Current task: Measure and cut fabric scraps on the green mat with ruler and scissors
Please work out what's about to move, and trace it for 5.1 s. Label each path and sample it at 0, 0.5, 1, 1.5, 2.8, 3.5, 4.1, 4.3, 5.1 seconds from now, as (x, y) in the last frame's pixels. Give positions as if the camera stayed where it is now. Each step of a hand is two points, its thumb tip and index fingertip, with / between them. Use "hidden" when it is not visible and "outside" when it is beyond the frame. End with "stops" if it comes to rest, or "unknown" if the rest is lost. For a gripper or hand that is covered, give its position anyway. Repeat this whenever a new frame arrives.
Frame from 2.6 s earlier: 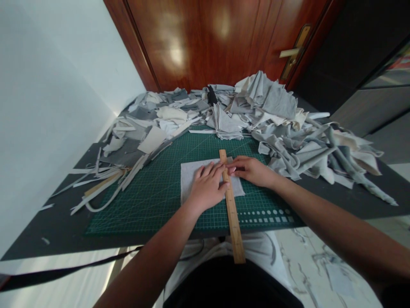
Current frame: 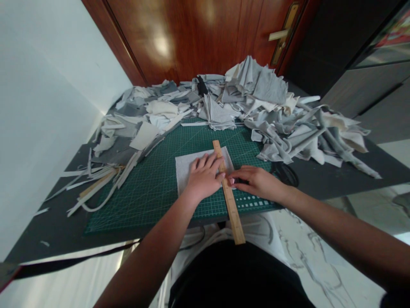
pink tailor's chalk: (232, 181) (232, 186) (235, 172) (232, 177) (225, 161) (220, 147) (217, 141) (217, 137) (223, 157)
right hand: (232, 185)/(228, 183) (234, 191)/(228, 189) (234, 175)/(232, 171) (232, 182)/(226, 180) (227, 167)/(221, 163) (222, 151)/(217, 147) (218, 145)/(214, 141) (217, 141)/(215, 137) (223, 160)/(220, 160)

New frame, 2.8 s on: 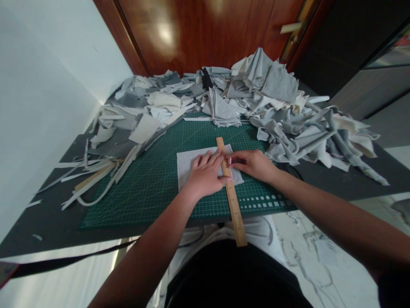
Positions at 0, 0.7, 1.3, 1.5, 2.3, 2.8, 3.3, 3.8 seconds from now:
pink tailor's chalk: (230, 160) (224, 145) (222, 137) (221, 134) (228, 156) (232, 168) (236, 179) (246, 198)
right hand: (231, 166)/(225, 161) (226, 149)/(221, 144) (222, 143)/(218, 138) (221, 138)/(220, 134) (227, 158)/(223, 158) (233, 170)/(227, 170) (237, 180)/(230, 180) (244, 198)/(239, 202)

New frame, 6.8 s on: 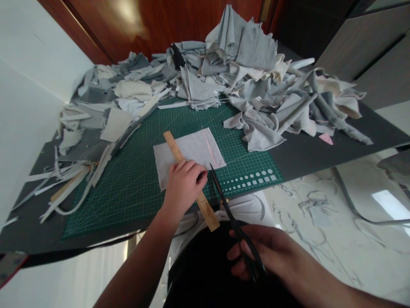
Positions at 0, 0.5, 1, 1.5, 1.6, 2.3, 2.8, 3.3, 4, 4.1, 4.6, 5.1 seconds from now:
black scissors: (236, 226) (236, 223) (237, 224) (237, 224) (236, 224) (236, 222) (234, 219) (230, 216) (229, 215) (228, 215) (228, 212) (225, 208)
right hand: (243, 244)/(230, 244) (241, 243)/(234, 245) (240, 241)/(236, 245) (239, 242)/(234, 244) (238, 240)/(234, 243) (235, 237)/(230, 238) (232, 232)/(228, 236) (222, 228)/(232, 238) (219, 230)/(230, 238) (219, 230)/(231, 239) (220, 225)/(229, 234) (217, 219)/(226, 229)

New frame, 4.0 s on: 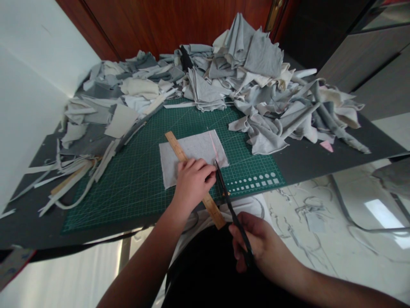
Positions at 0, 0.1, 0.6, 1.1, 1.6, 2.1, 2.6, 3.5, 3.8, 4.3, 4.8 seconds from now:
black scissors: (234, 215) (234, 215) (233, 212) (230, 207) (227, 202) (225, 199) (223, 193) (219, 183) (219, 177) (217, 172) (215, 168)
right hand: (225, 228)/(234, 237) (225, 229)/(234, 238) (226, 223)/(233, 233) (224, 217)/(230, 228) (221, 214)/(228, 222) (219, 208)/(228, 218) (217, 200)/(224, 211) (215, 192)/(225, 204) (217, 186)/(224, 199) (215, 179)/(221, 193) (212, 173)/(217, 187)

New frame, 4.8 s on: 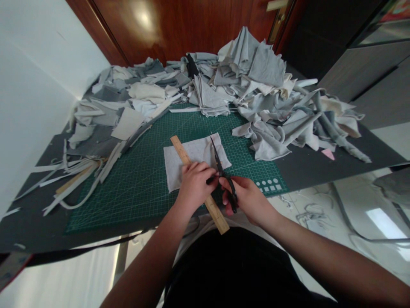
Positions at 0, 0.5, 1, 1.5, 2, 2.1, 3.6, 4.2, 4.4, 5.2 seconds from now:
wooden ruler: (199, 183) (198, 183) (198, 182) (199, 183) (198, 184) (197, 185) (117, 183) stops
light grey fabric piece: (197, 159) (196, 159) (194, 158) (193, 158) (192, 159) (191, 160) (202, 187) (201, 176) stops
black scissors: (222, 173) (220, 168) (218, 161) (221, 163) (248, 161) (257, 164) (291, 170) stops
left hand: (215, 179)/(217, 178) (214, 178)/(215, 180) (214, 179)/(214, 181) (215, 178)/(214, 182) (214, 177)/(213, 173) (210, 175)/(209, 169) (191, 222)/(190, 197) (181, 174)/(180, 175) (185, 169)/(179, 173) (172, 170)/(173, 170)
right hand: (218, 177)/(222, 191) (215, 171)/(221, 185) (214, 165)/(220, 182) (213, 168)/(222, 180) (241, 168)/(248, 176) (250, 169)/(257, 177) (227, 218)/(220, 212) (226, 172)/(225, 172) (227, 172)/(227, 172) (229, 178)/(230, 178)

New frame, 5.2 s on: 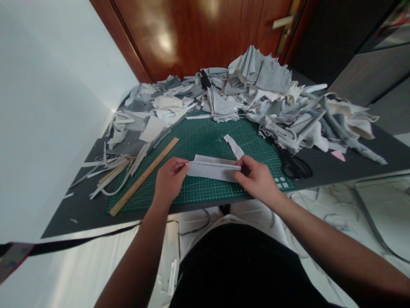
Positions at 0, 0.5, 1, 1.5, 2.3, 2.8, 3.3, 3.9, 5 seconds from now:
light grey fabric piece: (213, 169) (207, 169) (193, 155) (215, 157) (213, 147) (221, 123) (208, 158) (202, 159) (226, 177)
left hand: (189, 165)/(189, 165) (186, 164)/(180, 157) (174, 142)/(174, 124) unknown
right hand: (237, 173)/(238, 172) (227, 164)/(227, 163) (220, 143)/(218, 132) (201, 123)/(211, 136) (229, 94)/(236, 114) unknown

